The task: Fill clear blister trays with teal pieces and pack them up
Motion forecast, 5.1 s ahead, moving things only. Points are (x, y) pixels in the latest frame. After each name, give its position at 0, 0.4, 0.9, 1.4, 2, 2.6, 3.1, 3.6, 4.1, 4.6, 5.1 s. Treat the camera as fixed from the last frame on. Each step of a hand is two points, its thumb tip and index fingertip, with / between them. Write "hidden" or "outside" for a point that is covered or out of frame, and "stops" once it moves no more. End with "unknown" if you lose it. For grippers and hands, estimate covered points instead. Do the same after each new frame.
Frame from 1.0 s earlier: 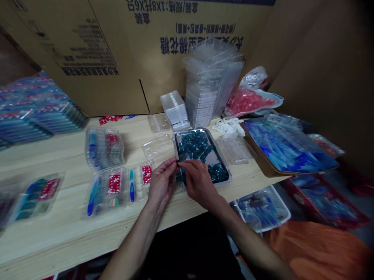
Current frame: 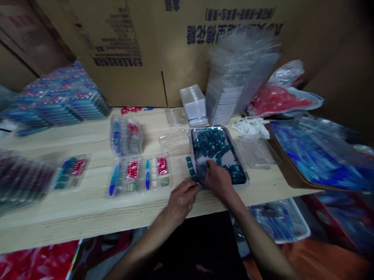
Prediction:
clear blister tray with teal pieces: (190, 169) (183, 171) (148, 174) (154, 176) (156, 191) (65, 172) stops
blister pack with blue stick and red sachet: (158, 172) (158, 172) (158, 172) (160, 177) (164, 190) (69, 173) (65, 172) stops
clear blister tray: (174, 140) (174, 140) (174, 140) (174, 140) (174, 140) (174, 140) (174, 140) (174, 154) (166, 167) (178, 164) (173, 168)
thin stack of clear blister trays: (174, 142) (174, 142) (174, 142) (174, 142) (174, 142) (174, 142) (174, 142) (174, 155) (167, 167) (180, 165) (175, 168)
left hand: (195, 191)/(203, 189) (194, 193)/(195, 185) (117, 189)/(122, 181) (169, 201)/(168, 189) (173, 210)/(161, 186) (84, 176)/(68, 173) (108, 172)/(102, 167) (141, 188)/(132, 173) (155, 156)/(156, 155) (167, 158)/(169, 155) (169, 160)/(169, 158)
right hand: (209, 171)/(207, 162) (206, 169)/(202, 167) (164, 164)/(149, 161) (168, 168)/(160, 166) (194, 171)/(187, 167) (202, 172)/(195, 169) (190, 159)/(180, 154) (171, 170)/(166, 166) (173, 162)/(168, 155) (176, 156)/(171, 143) (175, 159)/(167, 148)

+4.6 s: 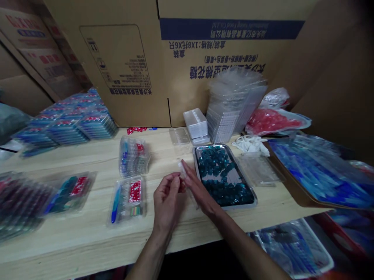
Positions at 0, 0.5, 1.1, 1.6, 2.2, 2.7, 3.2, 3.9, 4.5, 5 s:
clear blister tray: (187, 184) (182, 189) (178, 188) (173, 190) (144, 187) (152, 210) (160, 208) (182, 188) stops
thin stack of clear blister trays: (188, 184) (184, 188) (181, 187) (180, 190) (177, 166) (170, 171) (174, 158) stops
small teal piece: hidden hidden hidden hidden hidden hidden hidden (215, 170) (203, 175) (160, 173)
left hand: (179, 178)/(179, 175) (182, 180)/(180, 178) (177, 180)/(175, 178) (175, 179)/(175, 180) (146, 184)/(145, 184) (156, 200)/(159, 194) (142, 204)/(130, 194) (187, 193)/(183, 183) (205, 174)/(203, 172) (161, 174)/(162, 170)

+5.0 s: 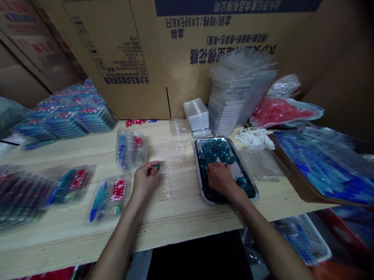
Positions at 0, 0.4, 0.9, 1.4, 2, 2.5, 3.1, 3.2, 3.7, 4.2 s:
small teal piece: (157, 166) (168, 168) (168, 167) (167, 166) (169, 167) stops
small teal piece: hidden (212, 167) (175, 185) (175, 185) (175, 185) (175, 185) (178, 178) (177, 178) (172, 178) (176, 180)
left hand: (159, 167)/(160, 163) (165, 167)/(170, 167) (166, 168)/(170, 166) (167, 165)/(169, 164) (168, 165)/(170, 165) (170, 169)/(174, 169) (176, 175)/(174, 172) (179, 178)/(176, 175) (173, 177)/(172, 172) (177, 183)/(173, 176)
right hand: (210, 171)/(210, 172) (215, 166)/(212, 169) (179, 191)/(172, 185) (179, 191)/(172, 185) (179, 192)/(172, 186) (179, 192)/(172, 186) (180, 183)/(175, 170) (180, 184)/(175, 170) (178, 186)/(173, 177) (184, 190)/(174, 181)

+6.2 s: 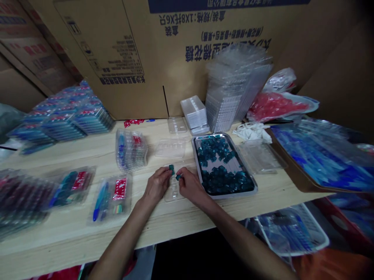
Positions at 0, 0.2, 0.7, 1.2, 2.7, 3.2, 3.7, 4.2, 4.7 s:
small teal piece: (178, 177) (177, 177) (175, 175) (174, 178) (176, 182) (171, 177) (174, 178) stops
small teal piece: hidden hidden hidden hidden hidden hidden (189, 172) (165, 180) (176, 185)
left hand: (169, 176)/(175, 173) (168, 179)/(175, 174) (174, 175)/(173, 173) (175, 179)/(173, 174) (176, 181)/(175, 178) (169, 178)/(173, 176) (173, 176)/(173, 168) (166, 181)/(164, 176) (175, 185)/(179, 185)
right hand: (181, 180)/(176, 176) (180, 181)/(175, 176) (177, 182)/(172, 171) (178, 181)/(174, 180) (181, 181)/(178, 181) (209, 166)/(204, 162) (193, 175)/(186, 167) (184, 200)/(176, 198) (184, 198)/(176, 193)

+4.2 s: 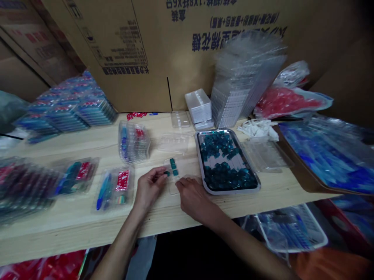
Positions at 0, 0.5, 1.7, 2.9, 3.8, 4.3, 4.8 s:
blister pack with blue stick and red sachet: (116, 187) (116, 187) (116, 187) (116, 187) (116, 187) (118, 194) (97, 194)
clear blister tray: (179, 174) (179, 174) (177, 169) (171, 191) (97, 201) (106, 196) (84, 196)
small teal piece: (172, 161) (172, 161) (173, 156) (165, 176) (98, 179) (109, 179) (82, 177)
small teal piece: (174, 166) (174, 166) (174, 162) (168, 182) (100, 187) (110, 185) (86, 186)
small teal piece: (175, 173) (175, 173) (176, 167) (171, 187) (104, 193) (113, 191) (94, 192)
small teal piece: (167, 173) (179, 178) (176, 173) (173, 194) (103, 204) (110, 200) hidden
left hand: (169, 174)/(167, 169) (177, 178)/(181, 179) (174, 174)/(172, 167) (175, 226)/(177, 200) (93, 191)/(85, 183) (101, 193)/(105, 189) (94, 197)/(73, 186)
right hand: (186, 193)/(178, 191) (186, 191)/(178, 186) (193, 182)/(183, 171) (191, 213)/(180, 205) (121, 190)/(117, 182) (128, 190)/(128, 189) (110, 187)/(110, 177)

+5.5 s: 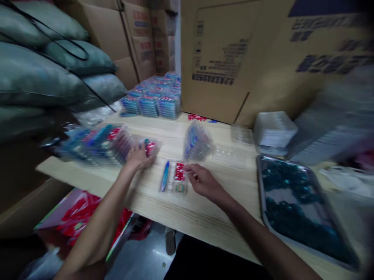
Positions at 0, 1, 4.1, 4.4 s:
blister pack with blue stick and red sachet: (147, 149) (155, 149) stops
clear blister tray: (147, 148) (155, 147) stops
thin stack of clear blister trays: (229, 158) (241, 165) (240, 189) (247, 187)
left hand: (154, 157)/(142, 144) (248, 179)/(238, 158) (259, 183)/(251, 187) (262, 182)/(255, 184)
right hand: (189, 176)/(181, 172) (261, 191)/(257, 185) (246, 184)/(240, 161) (265, 184)/(255, 162)

